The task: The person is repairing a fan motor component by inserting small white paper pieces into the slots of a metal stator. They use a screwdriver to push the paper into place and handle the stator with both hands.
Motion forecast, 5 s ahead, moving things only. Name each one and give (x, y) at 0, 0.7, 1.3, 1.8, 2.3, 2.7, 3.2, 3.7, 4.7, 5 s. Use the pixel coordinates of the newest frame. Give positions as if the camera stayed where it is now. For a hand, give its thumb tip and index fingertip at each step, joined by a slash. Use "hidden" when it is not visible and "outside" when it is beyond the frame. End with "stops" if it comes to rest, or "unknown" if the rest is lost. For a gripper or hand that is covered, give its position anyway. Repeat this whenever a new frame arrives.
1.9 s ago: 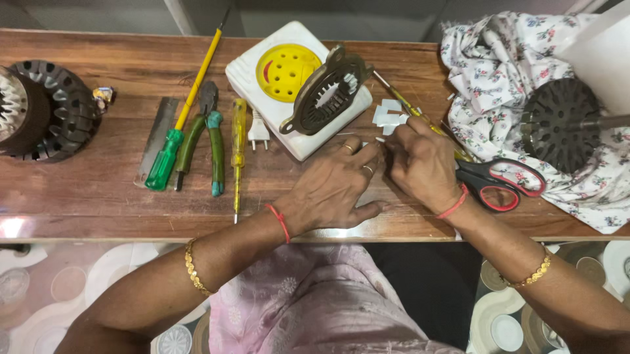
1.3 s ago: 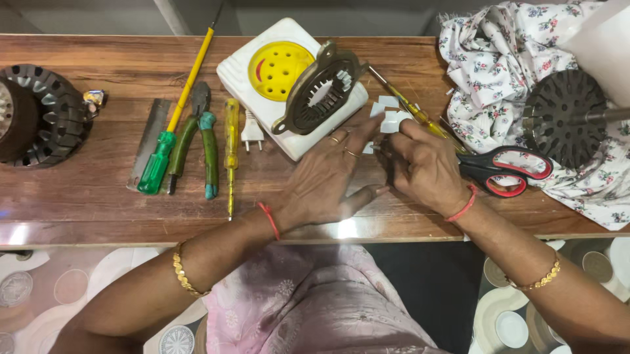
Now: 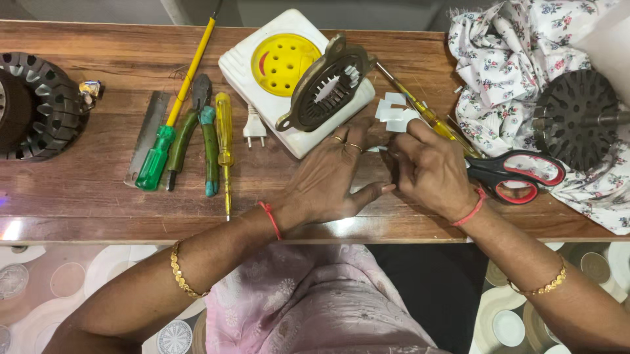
left hand: (384, 190)/(378, 119) (389, 199)/(369, 121) (389, 201)/(379, 126) (369, 175)/(368, 102) (362, 173)/(369, 104) (355, 171)/(369, 123) (362, 172)/(369, 121) (359, 173)/(374, 123) (373, 156)/(382, 134) (377, 160)/(371, 155)
right hand: (400, 155)/(395, 151) (404, 158)/(396, 151) (398, 162)/(397, 159) (404, 137)/(403, 123) (381, 153)/(389, 143) (375, 158)/(390, 148) (388, 149)/(390, 130) (392, 158)/(396, 142) (392, 159)/(393, 160) (395, 159)/(395, 151)

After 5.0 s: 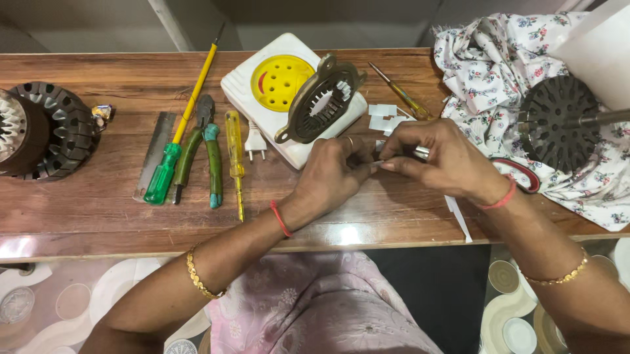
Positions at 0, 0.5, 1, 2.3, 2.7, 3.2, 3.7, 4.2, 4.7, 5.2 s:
small white paper piece: (377, 163) (375, 147) (376, 146) (375, 158) (375, 159) (378, 159) (373, 156) (371, 142) (349, 123) (349, 107)
left hand: (372, 169)/(366, 164) (375, 154)/(368, 131) (361, 156)/(371, 144) (364, 159)/(364, 155) (366, 159)/(363, 158) (367, 161)/(369, 158) (370, 164)/(370, 161) (357, 153)/(366, 144) (347, 154)/(347, 117) (319, 90)/(322, 75)
right hand: (389, 167)/(388, 160) (385, 149)/(387, 147) (383, 152)/(384, 145) (377, 166)/(380, 150) (381, 169)/(380, 151) (379, 164)/(386, 155) (375, 166)/(386, 159) (371, 165)/(375, 141) (366, 134)/(363, 122) (370, 120)/(359, 104)

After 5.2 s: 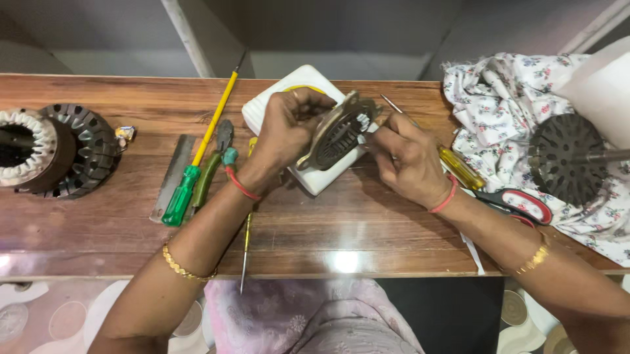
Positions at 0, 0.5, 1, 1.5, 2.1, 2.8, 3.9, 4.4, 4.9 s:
small white paper piece: (362, 140) (365, 136) (365, 133) (365, 133) (369, 137) (390, 164) (387, 161) (391, 164) (393, 164)
left hand: (331, 120)/(335, 106) (329, 125)/(343, 97) (322, 104)/(325, 118) (347, 132)/(327, 125) (345, 124)/(328, 124) (379, 168)/(383, 161) (369, 165)/(381, 162) (376, 167)/(387, 161) (380, 170)/(391, 161)
right hand: (380, 151)/(371, 136) (379, 146)/(371, 134) (377, 142)/(374, 136) (375, 141)/(368, 134) (377, 145)/(381, 140) (395, 172)/(402, 161) (399, 161)/(394, 155) (404, 157)/(406, 154) (410, 155)/(411, 151)

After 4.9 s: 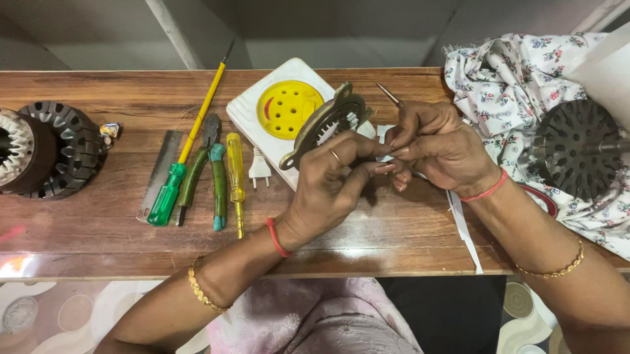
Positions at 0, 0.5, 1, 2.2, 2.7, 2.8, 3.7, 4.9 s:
small white paper piece: (387, 157) (383, 156) (380, 152) (359, 144) (349, 138) (351, 137) (351, 129) (354, 136)
left hand: (373, 164)/(384, 154) (368, 159)/(376, 157) (369, 155)/(367, 156) (345, 92)/(321, 60) (329, 100)/(334, 108) (328, 100)/(334, 109) (330, 101)/(333, 117) (332, 99)/(335, 118)
right hand: (405, 147)/(405, 143) (398, 157)/(397, 151) (383, 166)/(384, 145) (382, 156)/(371, 148) (366, 143)/(361, 137) (369, 145)/(361, 136) (355, 141)/(359, 137) (361, 137)/(371, 138)

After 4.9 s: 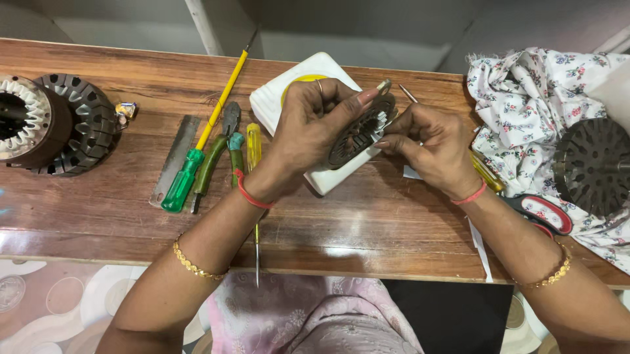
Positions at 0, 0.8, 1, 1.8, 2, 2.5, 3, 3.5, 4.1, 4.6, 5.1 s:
translucent yellow tester screwdriver: (451, 140) (451, 140) (451, 140) (451, 140) (451, 140) (451, 140) (451, 140) (451, 140) (454, 139) (480, 171) (455, 191)
left hand: (367, 96)/(367, 115) (365, 95)/(362, 117) (368, 96)/(364, 114) (356, 131)/(353, 88) (359, 131)/(363, 105) (359, 133)/(365, 114) (362, 129)/(366, 116) (351, 137)/(354, 125) (359, 122)/(358, 89) (363, 114)/(367, 81) (363, 114)/(367, 86)
right hand: (386, 137)/(396, 139) (381, 130)/(401, 128) (378, 134)/(397, 128) (381, 137)/(392, 132) (379, 145)/(379, 139) (384, 143)/(384, 135) (387, 140)/(389, 134) (389, 129)/(401, 121) (453, 155)/(463, 131) (502, 202)/(495, 174) (481, 229)/(474, 198)

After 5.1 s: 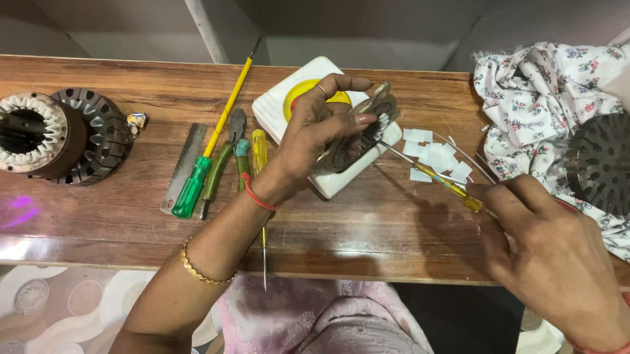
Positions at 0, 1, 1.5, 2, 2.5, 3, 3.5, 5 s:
translucent yellow tester screwdriver: (457, 191) (412, 169) (417, 168) (418, 175) (423, 172) (421, 171) (431, 182) (406, 166)
left hand: (365, 117)/(368, 90) (362, 112)/(377, 100) (361, 114)/(374, 99) (361, 117)/(374, 102) stops
right hand: (488, 229)/(480, 197) (433, 216)/(424, 180) (442, 209)/(436, 184) (439, 202)/(432, 172) (429, 172)/(412, 169) (429, 183)/(427, 178) (449, 212)/(447, 191) (423, 227)/(410, 174)

